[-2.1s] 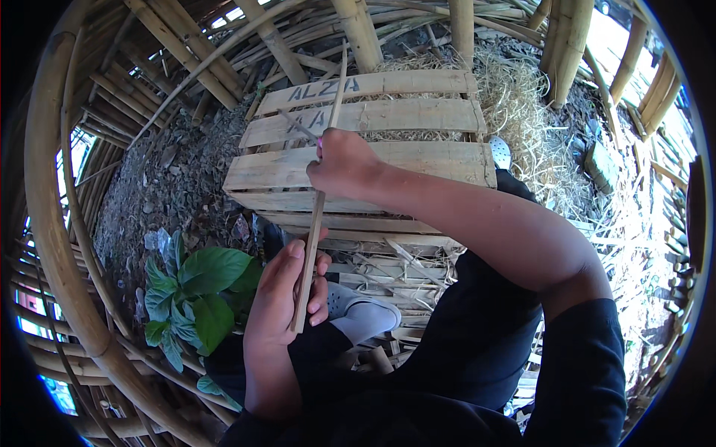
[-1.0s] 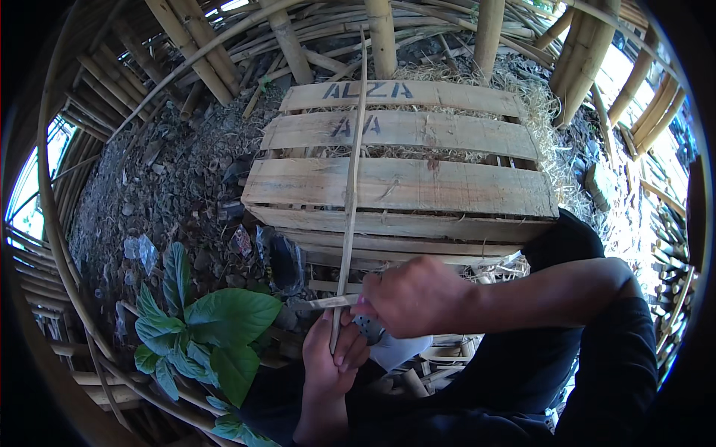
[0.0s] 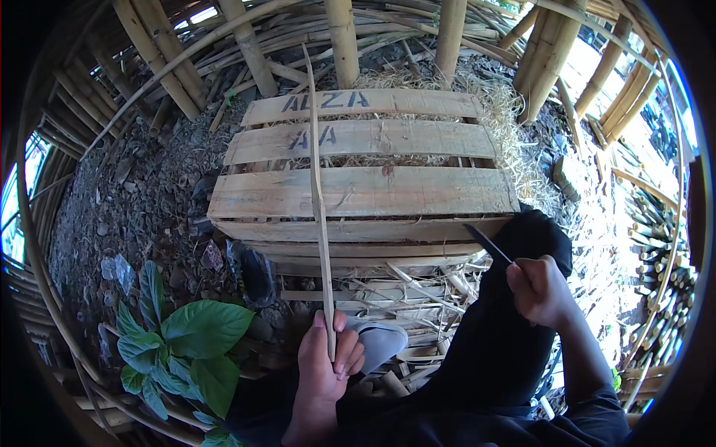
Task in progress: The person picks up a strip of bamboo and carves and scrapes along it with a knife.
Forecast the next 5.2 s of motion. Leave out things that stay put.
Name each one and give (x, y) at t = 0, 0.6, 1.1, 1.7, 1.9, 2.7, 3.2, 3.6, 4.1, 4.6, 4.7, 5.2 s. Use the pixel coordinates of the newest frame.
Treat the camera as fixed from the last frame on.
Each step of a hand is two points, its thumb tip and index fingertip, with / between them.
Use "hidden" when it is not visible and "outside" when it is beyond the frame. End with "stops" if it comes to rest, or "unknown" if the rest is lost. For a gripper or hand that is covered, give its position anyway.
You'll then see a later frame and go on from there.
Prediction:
thin bamboo strip: (319, 201) (305, 203) (303, 195) (305, 198) (306, 199) (306, 200) (308, 200) (311, 203) (311, 205) (302, 214) stops
knife with pink handle: (503, 257) (385, 268) (322, 280) (326, 303) (326, 304) (322, 302) (317, 312) (321, 288) (321, 306) (320, 314) (319, 260) (321, 246)
left hand: (316, 314)/(339, 329) (298, 313)/(319, 325) (295, 309)/(319, 322) unknown
right hand: (511, 272)/(519, 291) (385, 273)/(396, 252) (331, 284)/(320, 250) (339, 309)/(329, 274) (343, 309)/(345, 281) (346, 309)/(353, 293) (327, 299)/(347, 293) (331, 280)/(361, 286) (330, 277)/(363, 284) (328, 286)/(362, 291) (328, 263)/(360, 271) (326, 259)/(358, 265)

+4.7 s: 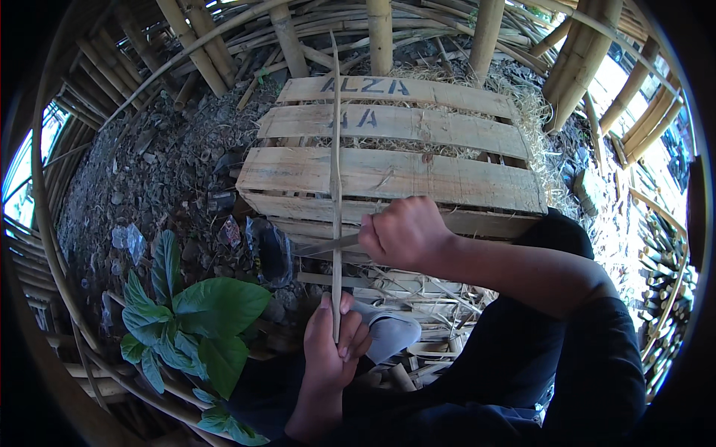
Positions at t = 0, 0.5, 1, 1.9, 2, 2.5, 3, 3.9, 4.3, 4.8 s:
knife with pink handle: (351, 240) (355, 226) (351, 232) (345, 257) (355, 230) (355, 289) (352, 265) (355, 249) (354, 242) (356, 252)
left hand: (323, 299)/(347, 310) (326, 301)/(350, 315) (330, 305)/(357, 319) (329, 308)/(355, 324) (335, 313)/(361, 332) (330, 311)/(355, 328) (327, 310)/(355, 329) (338, 302)/(357, 322) (337, 298)/(360, 320) (343, 303)/(363, 324)
right hand: (361, 244)/(390, 256) (359, 239)/(389, 249) (360, 234)/(391, 247) (362, 251)/(395, 256) (362, 231)/(397, 237) (361, 262)/(394, 264) (360, 247)/(393, 245) (373, 257)/(393, 244) (371, 244)/(381, 226) (372, 263)/(393, 251)

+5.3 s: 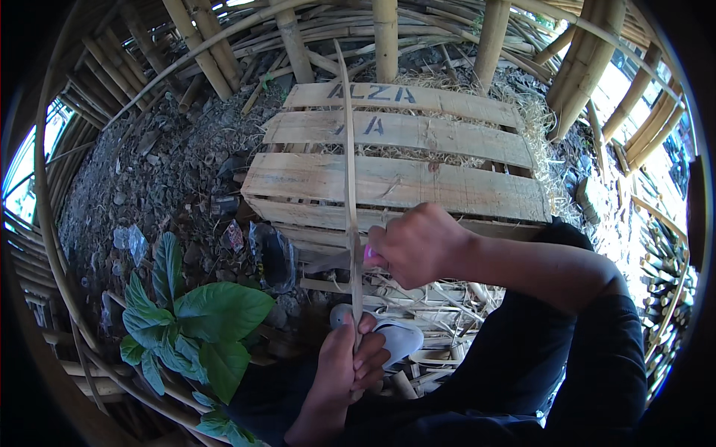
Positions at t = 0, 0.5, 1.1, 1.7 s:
knife with pink handle: (360, 257) (362, 256) (357, 254) (351, 303)
right hand: (377, 259)/(392, 245) (379, 264)/(402, 250) (378, 275)/(391, 262) (373, 304)/(384, 287)

